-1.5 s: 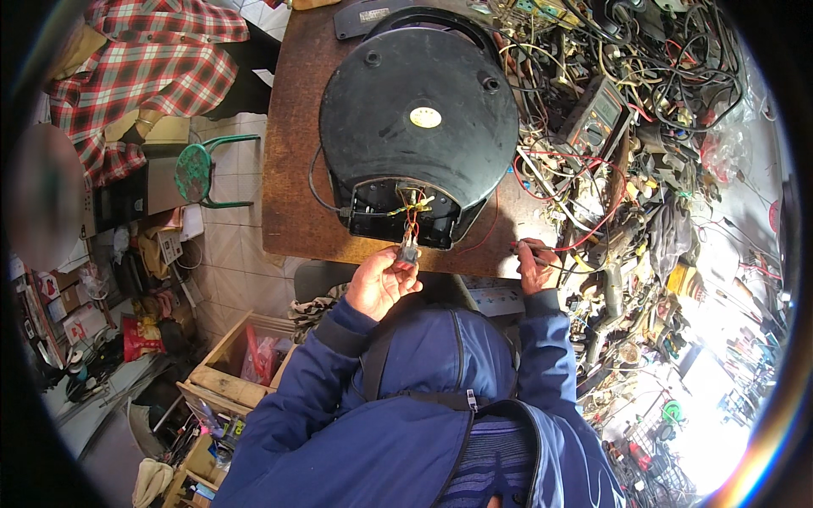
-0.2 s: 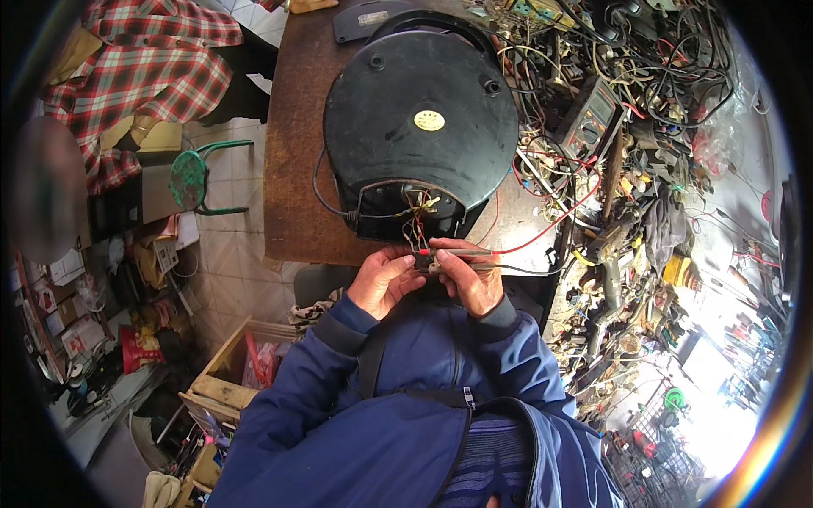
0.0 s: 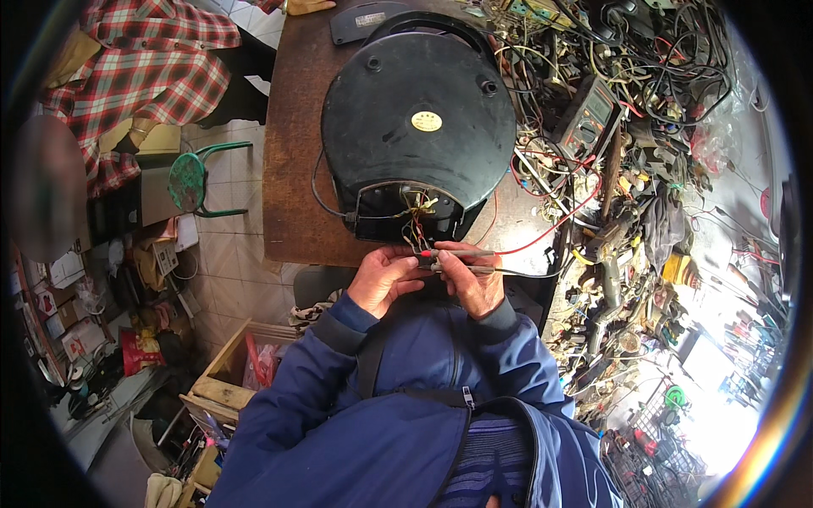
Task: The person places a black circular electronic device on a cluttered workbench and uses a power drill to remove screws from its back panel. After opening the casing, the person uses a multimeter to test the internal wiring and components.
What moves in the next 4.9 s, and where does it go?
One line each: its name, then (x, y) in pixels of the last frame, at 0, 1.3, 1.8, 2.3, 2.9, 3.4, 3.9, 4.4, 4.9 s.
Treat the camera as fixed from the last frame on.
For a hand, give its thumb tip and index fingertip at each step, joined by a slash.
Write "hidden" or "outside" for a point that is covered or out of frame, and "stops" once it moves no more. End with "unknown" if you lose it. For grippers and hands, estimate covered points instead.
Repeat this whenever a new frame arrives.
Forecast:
small black wired switch: (423, 262) (420, 253) (405, 251) (405, 250) (426, 254) (418, 255) (414, 256) (404, 258) (396, 255)
red and black multimeter probes: (464, 260) (461, 275) (437, 271) (440, 277) (472, 260) (459, 263) (455, 264) (470, 260) (469, 261)
left hand: (412, 258)/(416, 250) (423, 268)/(422, 269) (418, 255)/(418, 256) (419, 258)/(420, 263) (419, 261)/(426, 256) (409, 251)/(414, 255) (410, 251)/(417, 255) (389, 246)/(403, 258) (384, 240)/(395, 257)
right hand: (444, 255)/(437, 246) (440, 264)/(445, 249) (425, 266)/(430, 247) (428, 262)/(429, 250) (469, 251)/(453, 246) (448, 260)/(435, 257) (441, 262)/(429, 262) (463, 252)/(448, 245) (450, 254)/(443, 245)

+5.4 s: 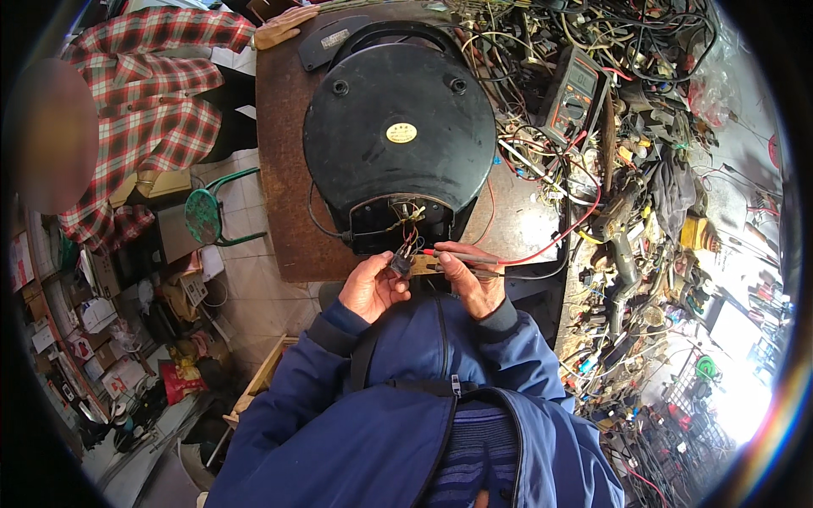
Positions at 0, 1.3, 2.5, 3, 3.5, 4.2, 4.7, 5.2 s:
red and black multimeter probes: (465, 260) (452, 263) (450, 265) (443, 267) (443, 267) (454, 264) (463, 262) (466, 256)
right hand: (443, 258)/(439, 247) (426, 262)/(423, 252) (423, 263)/(418, 254) (419, 263)/(416, 254) (422, 262)/(419, 254) (427, 260)/(425, 252) (442, 257)/(439, 249) (451, 248)/(443, 245)

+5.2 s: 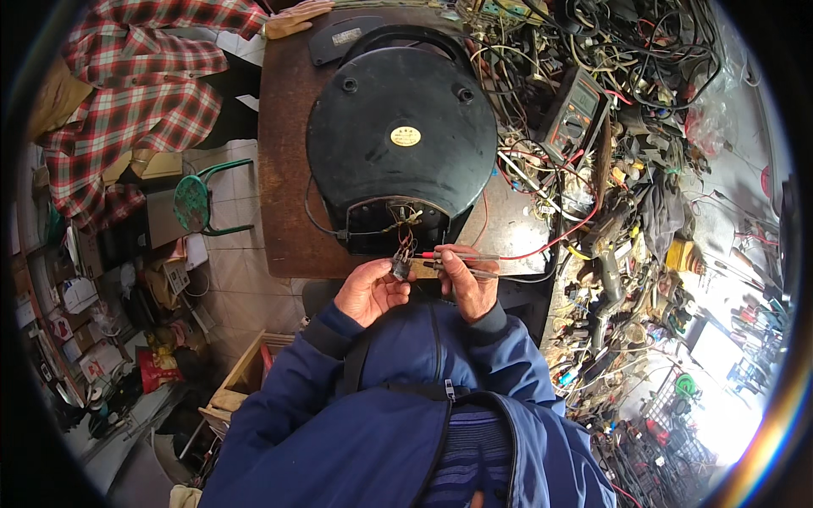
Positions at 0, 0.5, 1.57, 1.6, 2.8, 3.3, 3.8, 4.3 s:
small black wired switch: (400, 267) (398, 268) (388, 266) (387, 266) (381, 264) (384, 260) (386, 258) (388, 266)
red and black multimeter probes: (460, 262) (455, 265) (441, 277) (443, 277) (431, 270) (431, 259) (438, 257) (454, 262)
left hand: (385, 261)/(404, 264) (383, 262)/(400, 263) (392, 268)/(393, 260) (391, 268)/(392, 260) (382, 266)/(390, 263) (378, 258)/(386, 258) (379, 258)/(388, 260) (375, 265)/(388, 265)
right hand: (446, 253)/(437, 250) (439, 256)/(430, 255) (421, 274)/(417, 263) (423, 275)/(419, 263) (410, 267)/(406, 258) (408, 260)/(404, 260) (421, 257)/(413, 253) (444, 251)/(430, 251)

